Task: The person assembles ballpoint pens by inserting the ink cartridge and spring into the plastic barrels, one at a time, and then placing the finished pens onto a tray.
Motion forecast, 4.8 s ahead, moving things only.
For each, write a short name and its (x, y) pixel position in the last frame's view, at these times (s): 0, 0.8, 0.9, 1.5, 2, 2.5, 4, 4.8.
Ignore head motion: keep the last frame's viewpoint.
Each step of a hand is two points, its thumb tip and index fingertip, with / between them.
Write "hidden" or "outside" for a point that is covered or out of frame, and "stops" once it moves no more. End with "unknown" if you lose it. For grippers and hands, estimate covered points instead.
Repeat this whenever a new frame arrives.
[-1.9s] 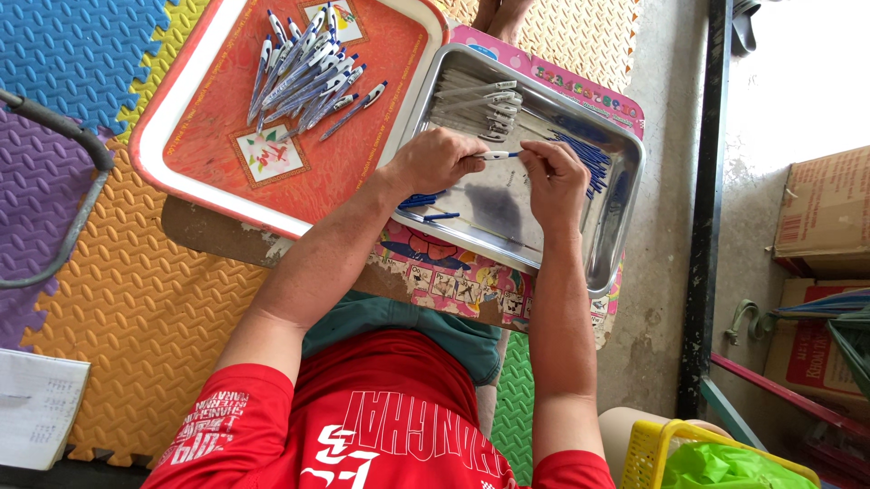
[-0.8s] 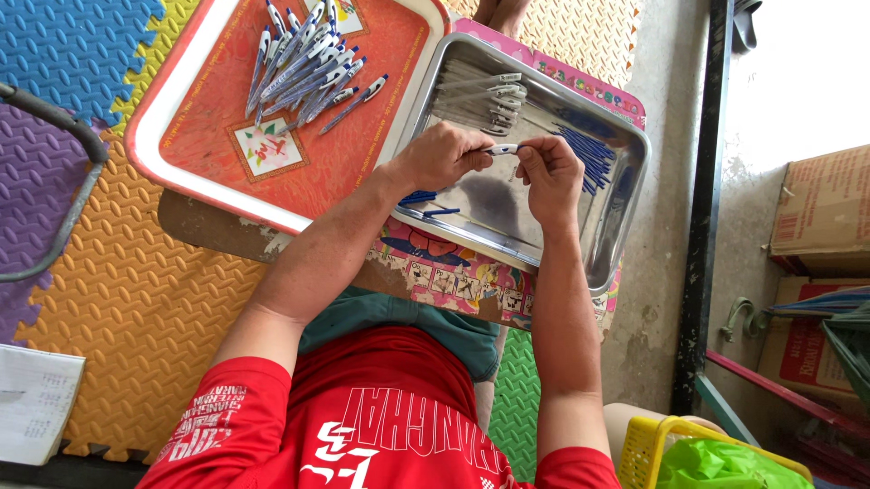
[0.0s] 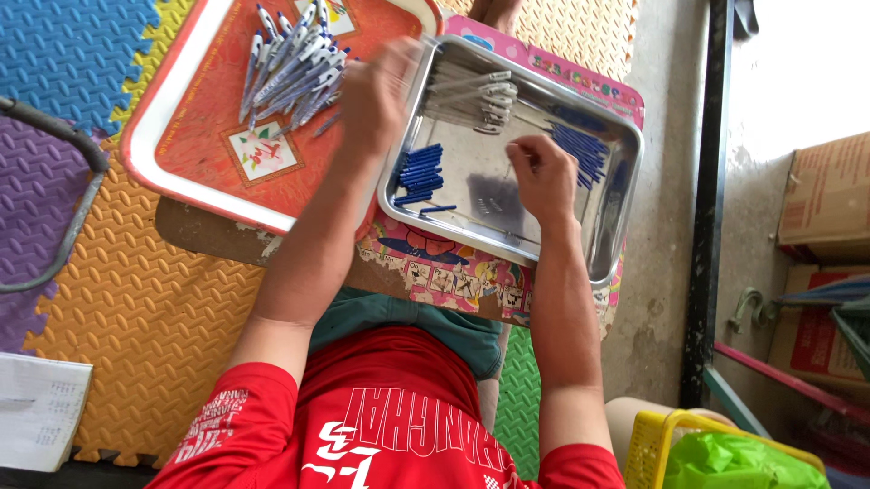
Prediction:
clear pen barrel with white clip: hidden (463, 88) (466, 106) (474, 123) (477, 126) (478, 134) (473, 146) (484, 160)
left hand: (411, 55)/(420, 42) (443, 94)/(437, 83) (460, 124)/(459, 113) (479, 126)/(482, 120) (475, 130)/(486, 115) (473, 137)/(484, 127) (486, 162)/(487, 142) (496, 171)/(486, 180)
right hand: (511, 146)/(513, 149) (484, 145)/(493, 109) (485, 147)/(489, 120) (514, 130)/(536, 104) (465, 212)/(466, 209) (504, 173)/(503, 160) (500, 168)/(507, 174) (498, 164)/(497, 181)

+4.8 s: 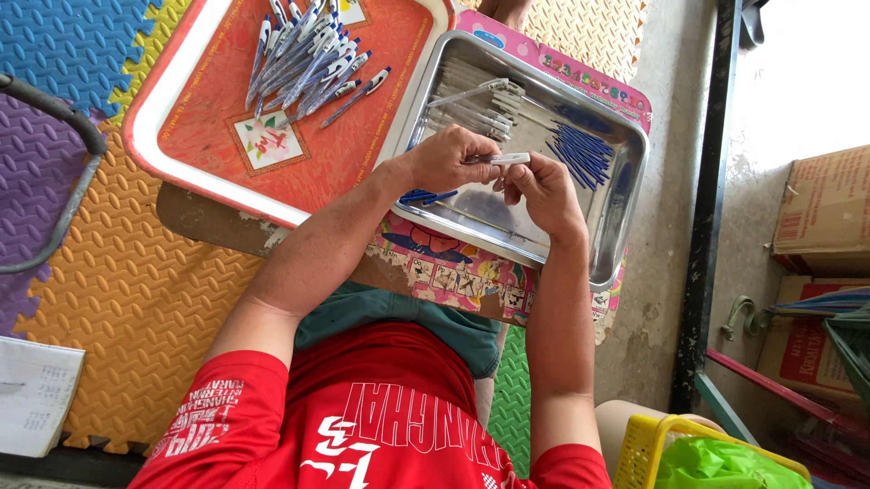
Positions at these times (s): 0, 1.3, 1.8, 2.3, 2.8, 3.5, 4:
clear pen barrel with white clip: (492, 159) (490, 154) (490, 155) (491, 139) (491, 135) (490, 142) (490, 147)
thin blue ink cartridge: hidden hidden hidden hidden (650, 121) (573, 150) (549, 151)
left hand: (505, 170)/(494, 179) (500, 160)/(490, 167) (501, 162)/(492, 166) (502, 146)/(497, 152) (503, 149)/(499, 139) (499, 144)/(509, 141) (501, 152)/(509, 144)
right hand: (507, 164)/(504, 181) (498, 176)/(502, 164) (531, 154)/(532, 152) (578, 174)/(581, 166) (644, 139)/(633, 150) (600, 157)/(590, 149) (595, 159)/(585, 153)

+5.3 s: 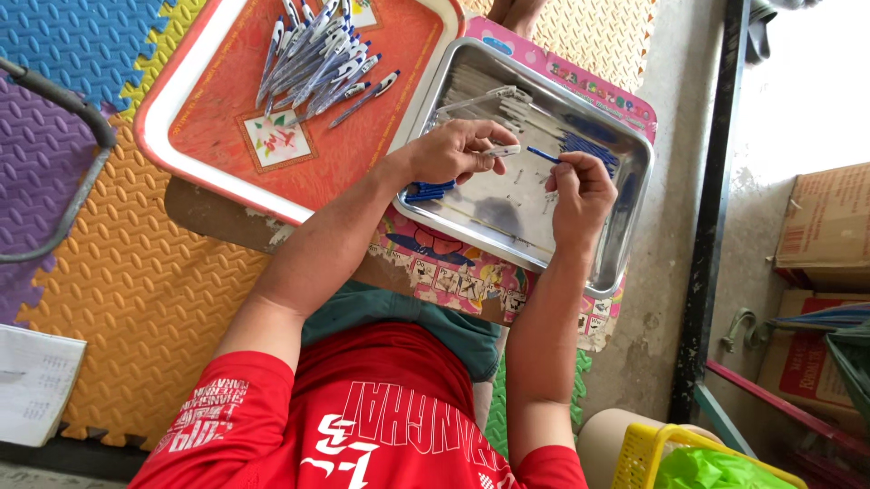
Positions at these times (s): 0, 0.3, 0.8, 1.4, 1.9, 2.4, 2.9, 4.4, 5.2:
clear pen barrel with white clip: (487, 152) (486, 158) (491, 166) (495, 139) (340, 26) hidden hidden hidden hidden
clear pen barrel with white clip: hidden hidden hidden hidden hidden (477, 103) (494, 131) (500, 141) (500, 144)
left hand: (492, 162)/(515, 144) (490, 167)/(514, 151) (491, 177)/(519, 159) (503, 151)/(520, 129) (336, 39)/(336, 12) (462, 89)/(464, 76) (507, 141)/(507, 117) (506, 149)/(498, 140) (504, 148)/(499, 142)
right hand: (562, 166)/(559, 159) (555, 170)/(555, 163) (548, 163)/(559, 153) (532, 162)/(548, 138) (510, 171)/(515, 157) (496, 102)/(495, 90) (517, 196)/(518, 192) (598, 185)/(598, 185) (580, 166)/(583, 159)

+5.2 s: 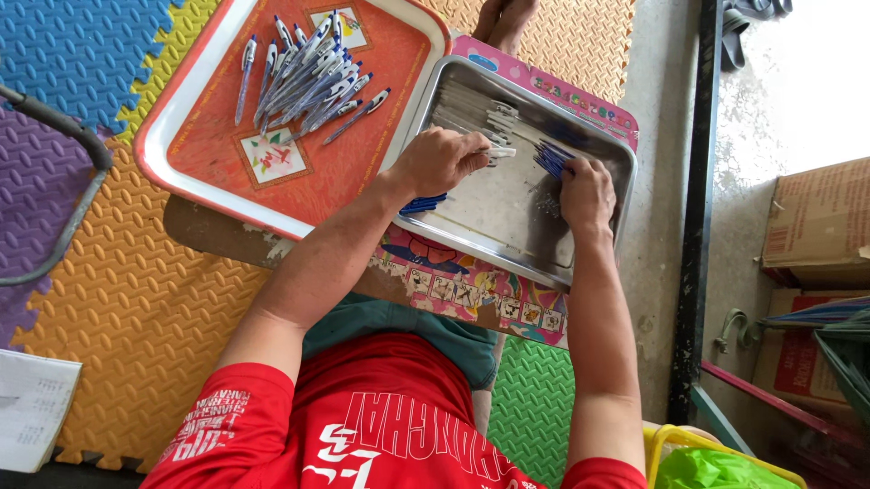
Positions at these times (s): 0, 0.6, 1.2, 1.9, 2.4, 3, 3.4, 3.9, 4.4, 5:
clear pen barrel with white clip: (485, 153) (484, 150) (487, 156) (484, 141) (479, 127) (475, 138) (472, 135) (479, 157) (480, 165) (482, 168)
thin blue ink cartridge: (560, 160) (557, 154) (534, 161) hidden hidden hidden hidden hidden hidden hidden
short blue pen plunger: hidden hidden hidden hidden hidden (495, 173) (499, 168) (536, 159) (527, 165) hidden
left hand: (490, 157)/(485, 151) (490, 155)/(483, 150) (491, 159)/(486, 150) (489, 143)/(491, 136) (479, 134)/(484, 119) (492, 145)/(493, 146) (489, 152)/(481, 160) (488, 167)/(490, 169) (486, 175)/(485, 176) (485, 183)/(489, 195)
right hand: (565, 172)/(568, 166) (579, 157)/(574, 152) (556, 165)/(550, 161) (505, 145)/(517, 105) (438, 209)/(438, 201) (500, 188)/(507, 181) (510, 178)/(514, 168) (563, 164)/(555, 159) (550, 164)/(545, 164) (518, 164)/(511, 152)

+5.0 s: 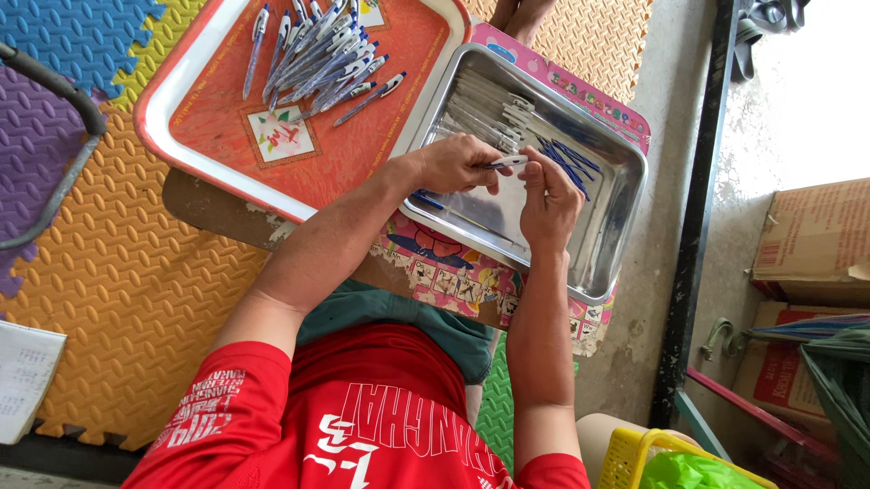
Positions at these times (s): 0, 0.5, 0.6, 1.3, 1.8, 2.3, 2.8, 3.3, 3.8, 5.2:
clear pen barrel with white clip: (495, 163) (457, 68) (394, 31) (338, 18) hidden hidden hidden hidden hidden hidden
clear pen barrel with white clip: hidden hidden hidden hidden (487, 136) (493, 135) (503, 148) (503, 146) (505, 140) (500, 137)
left hand: (496, 178)/(499, 191) (466, 78)/(477, 60) (403, 33)/(404, 31) (350, 17)/(340, 9) (459, 143)/(487, 129) (494, 144)/(499, 129) stops
right hand: (533, 162)/(527, 148) (574, 163)/(572, 153) (579, 163)/(576, 155) (487, 161)/(482, 161) (507, 149)/(510, 139) (558, 135)/(565, 124) (548, 140)/(550, 138) (549, 143)/(547, 139) (569, 161)/(571, 150) (542, 139)/(532, 134)

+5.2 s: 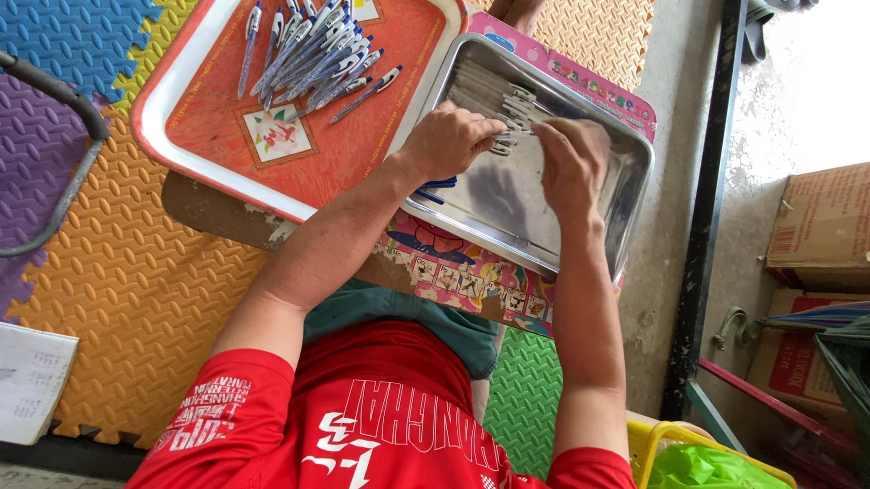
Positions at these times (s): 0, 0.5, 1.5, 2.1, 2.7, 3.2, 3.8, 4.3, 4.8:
clear pen barrel with white clip: (499, 130) (497, 107) (498, 136) (492, 154) (489, 162) (478, 181) (477, 186) (485, 164) (483, 167)
thin blue ink cartridge: hidden hidden hidden hidden (539, 156) (542, 156) (545, 155) (563, 156) (565, 155)
short blue pen plunger: hidden hidden (564, 117) (532, 132) (611, 125) (590, 125) (588, 122) (624, 136) (625, 135)
left hand: (496, 140)/(501, 127) (487, 119)/(493, 104) (493, 142)/(499, 144) (487, 158)/(490, 165) (484, 165)/(488, 174) (475, 182)/(497, 186) (474, 185)/(491, 189) (489, 164)/(502, 161) (486, 167)/(499, 161)
right hand: (541, 131)/(530, 126) (433, 201)/(439, 193) (572, 134)/(573, 112) (545, 138)/(539, 135) (614, 137)/(621, 134) (597, 136)/(603, 131) (595, 136)/(599, 130) (624, 151)/(631, 145) (626, 151)/(632, 147)

